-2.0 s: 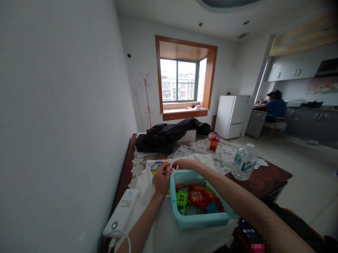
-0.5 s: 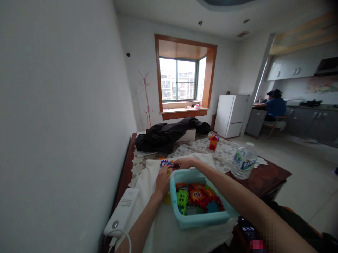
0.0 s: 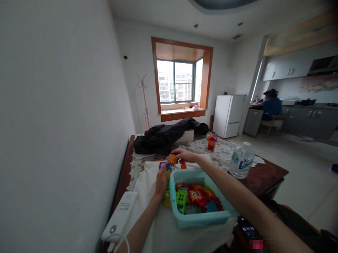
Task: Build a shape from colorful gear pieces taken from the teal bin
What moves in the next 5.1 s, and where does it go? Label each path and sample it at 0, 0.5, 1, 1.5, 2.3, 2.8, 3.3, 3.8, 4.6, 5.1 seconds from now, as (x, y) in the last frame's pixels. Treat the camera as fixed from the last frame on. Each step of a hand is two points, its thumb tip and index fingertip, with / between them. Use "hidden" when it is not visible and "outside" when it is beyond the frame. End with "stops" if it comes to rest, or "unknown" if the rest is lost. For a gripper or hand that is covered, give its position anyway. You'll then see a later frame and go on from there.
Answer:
orange square gear piece: (172, 160) (180, 159) (184, 199) stops
right hand: (175, 161)/(171, 157) (181, 159)/(174, 157) (193, 157)/(190, 158) (186, 174)/(187, 175) (214, 185)/(205, 171) (194, 174)/(186, 169) unknown

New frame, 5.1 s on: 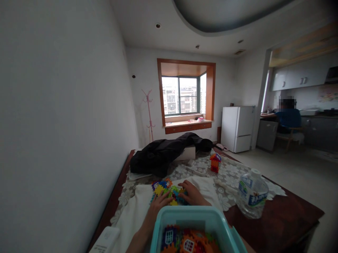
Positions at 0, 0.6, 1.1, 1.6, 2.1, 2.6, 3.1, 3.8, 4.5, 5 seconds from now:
light blue gear piece: hidden hidden (188, 184) (216, 242) stops
yellow square gear piece: hidden hidden hidden hidden hidden (162, 201) (157, 189) (168, 215) (171, 234) (171, 234)
lime green gear piece: hidden hidden hidden hidden hidden (170, 194) (160, 192) (178, 225) (188, 235) (188, 235)
left hand: (167, 207)/(173, 199) (169, 210)/(173, 203) (169, 210)/(172, 207) (168, 209)/(172, 209) (166, 210)/(170, 207) (167, 200)/(166, 203) (153, 188)/(154, 190) (170, 219)/(173, 210) (164, 210)/(164, 196) (166, 208)/(166, 195)
right hand: (180, 194)/(177, 188) (184, 199)/(181, 197) (187, 185)/(187, 178) (185, 190)/(183, 194) (179, 202)/(174, 195) (181, 202)/(176, 198) (181, 203)/(177, 196) (180, 204)/(175, 187) (181, 199)/(176, 185) (181, 197)/(179, 195)

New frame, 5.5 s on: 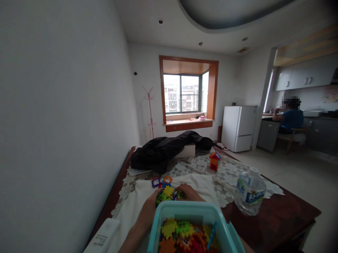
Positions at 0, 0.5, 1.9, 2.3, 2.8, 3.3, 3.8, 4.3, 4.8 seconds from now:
green window gear piece: (161, 197) (160, 196) (169, 234) stops
purple window gear piece: hidden hidden hidden (182, 179) (187, 179) (182, 193) stops
left hand: (165, 203)/(166, 189) (160, 193)/(161, 189) (161, 191)/(162, 189) (164, 207)/(165, 194) (163, 197)/(165, 196) (165, 206)/(167, 198) (162, 202)/(165, 196) (161, 205)/(163, 197) (162, 205)/(165, 196)

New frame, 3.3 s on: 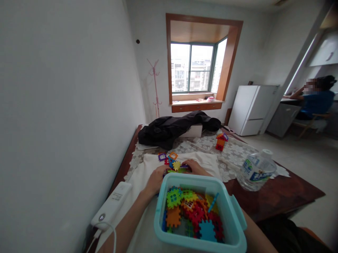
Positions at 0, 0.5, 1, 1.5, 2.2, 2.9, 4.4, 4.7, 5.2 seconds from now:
red gear piece: hidden hidden hidden hidden (165, 171) (163, 172) (157, 170) (150, 171) (161, 173)
left hand: (169, 176)/(171, 170) (167, 173)/(169, 168) (166, 175)/(168, 169) (167, 175)/(169, 168) (167, 175)/(170, 169) (167, 171)/(168, 171) (162, 168)/(162, 172) (155, 165)/(156, 171) (163, 174)/(163, 175)
right hand: (185, 174)/(184, 167) (185, 174)/(186, 166) (184, 174)/(182, 167) (185, 171)/(182, 166) (184, 169)/(185, 171) (187, 163)/(189, 170) (188, 169)/(191, 170) (187, 172)/(190, 170) (187, 171)/(191, 174)

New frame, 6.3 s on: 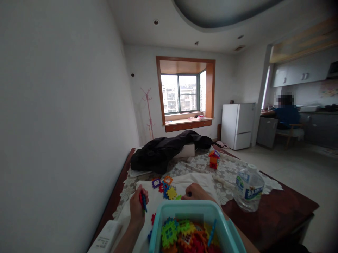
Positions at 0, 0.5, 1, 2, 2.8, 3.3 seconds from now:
purple window gear piece: (189, 194) hidden hidden (205, 179) (197, 244) (197, 244)
dark blue gear piece: (144, 201) (189, 225) (189, 225) (189, 225) hidden hidden
left hand: (144, 185)/(145, 196) (175, 205)/(176, 205) (163, 196)/(165, 191) (168, 215)/(173, 202) (163, 218)/(168, 197) (161, 222)/(166, 202)
right hand: (183, 198)/(189, 203) (183, 194)/(188, 201) (185, 196)/(193, 201) (198, 161)/(201, 174) (161, 191)/(160, 185) (156, 188)/(152, 182)

